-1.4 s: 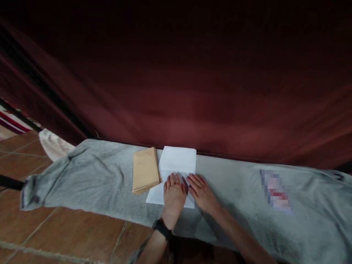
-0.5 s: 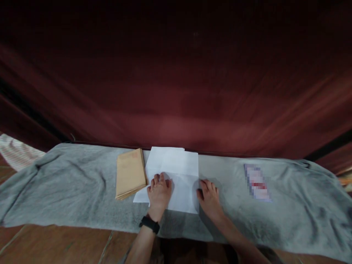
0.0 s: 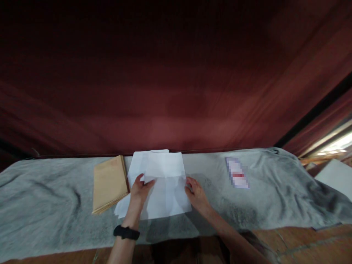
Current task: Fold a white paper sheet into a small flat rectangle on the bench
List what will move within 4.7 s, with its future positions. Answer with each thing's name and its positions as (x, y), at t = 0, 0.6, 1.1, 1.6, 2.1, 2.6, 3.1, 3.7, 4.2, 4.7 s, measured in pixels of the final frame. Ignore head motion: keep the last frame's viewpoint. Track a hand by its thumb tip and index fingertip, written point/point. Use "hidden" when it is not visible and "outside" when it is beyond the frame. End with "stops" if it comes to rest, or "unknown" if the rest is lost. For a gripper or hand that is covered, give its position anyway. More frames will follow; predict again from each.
creased white paper sheet: (164, 182) (179, 185) (192, 184) (194, 184) (197, 184) stops
left hand: (156, 182)/(152, 176) (171, 187)/(172, 182) (175, 178)/(178, 177) (165, 188)/(172, 181) (167, 193)/(172, 187) (195, 195)/(192, 182) (193, 197)/(189, 182) (197, 197)/(191, 182) (199, 187)/(197, 174) (194, 188)/(187, 175)
right hand: (188, 189)/(184, 180) (204, 181)/(200, 183) (212, 185)/(209, 182) unknown

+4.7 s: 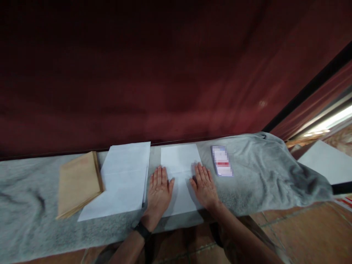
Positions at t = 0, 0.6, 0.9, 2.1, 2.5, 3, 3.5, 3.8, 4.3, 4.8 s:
left hand: (174, 183)/(167, 169) (187, 200)/(187, 183) (185, 197)/(186, 182) (179, 188)/(180, 172) (178, 189)/(181, 173) (178, 188)/(181, 172) (179, 188)/(179, 172) (174, 184)/(168, 170) (179, 189)/(177, 174) (177, 192)/(172, 175)
right hand: (191, 180)/(195, 167) (186, 187)/(186, 173) (185, 180)/(186, 167) (180, 179)/(183, 165) (180, 179)/(183, 165) (181, 179)/(183, 165) (180, 178)/(183, 165) (185, 177)/(190, 165) (183, 184)/(186, 170) (190, 186)/(192, 171)

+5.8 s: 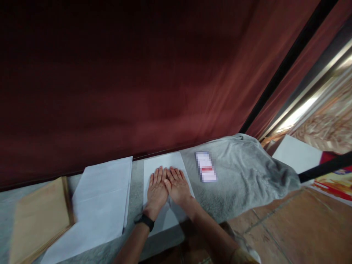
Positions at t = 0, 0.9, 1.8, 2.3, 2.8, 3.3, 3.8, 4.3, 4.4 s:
left hand: (165, 183)/(166, 170) (170, 175)/(171, 166) (169, 198)/(167, 184) (165, 201)/(161, 187) (163, 208)/(160, 192) (167, 213)/(163, 196) (164, 195)/(164, 180) stops
right hand: (166, 180)/(166, 170) (173, 184)/(173, 173) (173, 188)/(174, 175) (171, 193)/(172, 179) (172, 200)/(171, 185) (176, 201)/(176, 186) (167, 190)/(166, 179) (163, 184)/(163, 174) (161, 183)/(161, 174)

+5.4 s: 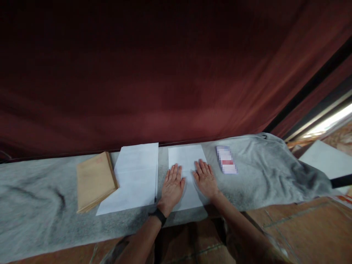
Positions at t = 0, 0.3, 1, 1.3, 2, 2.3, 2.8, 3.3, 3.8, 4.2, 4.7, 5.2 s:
left hand: (183, 179)/(180, 168) (176, 178)/(173, 167) (180, 189)/(177, 175) (184, 187)/(183, 173) (190, 175)/(190, 163) (193, 169)/(191, 159) (190, 158)/(188, 150) (198, 202)/(201, 187) (204, 214)/(204, 194) (201, 214)/(206, 193) (205, 215)/(205, 192) (200, 209)/(201, 192)
right hand: (194, 173)/(196, 163) (196, 176)/(199, 164) (198, 182)/(201, 169) (195, 183)/(196, 170) (194, 184)/(197, 171) (193, 184)/(197, 171) (193, 184)/(198, 170) (199, 178)/(198, 169) (189, 184)/(184, 176) (184, 162)/(182, 155) (189, 176)/(186, 166) (199, 187)/(197, 175)

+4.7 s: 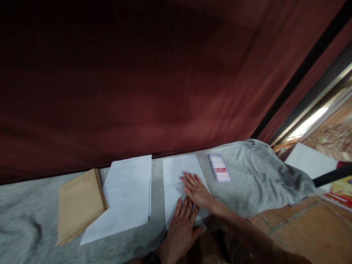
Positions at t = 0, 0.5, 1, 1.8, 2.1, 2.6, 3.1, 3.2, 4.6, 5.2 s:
left hand: (203, 229)/(202, 204) (198, 223)/(197, 204) (196, 221)/(190, 199) (191, 208)/(183, 190) (187, 207)/(179, 190) (196, 191)/(194, 177) (184, 177)/(179, 168) (182, 179)/(177, 170) (183, 208)/(183, 192) (191, 209)/(190, 192)
right hand: (185, 188)/(181, 177) (195, 199)/(192, 186) (194, 199)/(192, 185) (190, 200)/(189, 186) stops

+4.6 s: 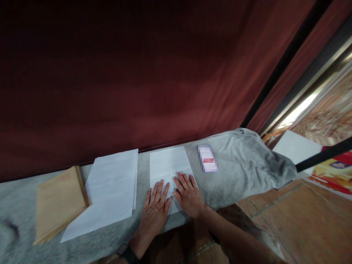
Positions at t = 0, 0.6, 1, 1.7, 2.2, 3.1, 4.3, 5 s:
left hand: (169, 200)/(169, 185) (176, 200)/(175, 184) (178, 201)/(174, 184) (174, 201)/(174, 186) (177, 201)/(173, 186) (175, 201)/(173, 186) (161, 179)/(157, 169) (167, 212)/(163, 195)
right hand: (175, 193)/(174, 179) (175, 192)/(174, 178) (179, 189)/(177, 176) (173, 190)/(172, 177) (170, 182)/(170, 172) (174, 188)/(172, 176) (178, 194)/(179, 180) (179, 194)/(179, 180)

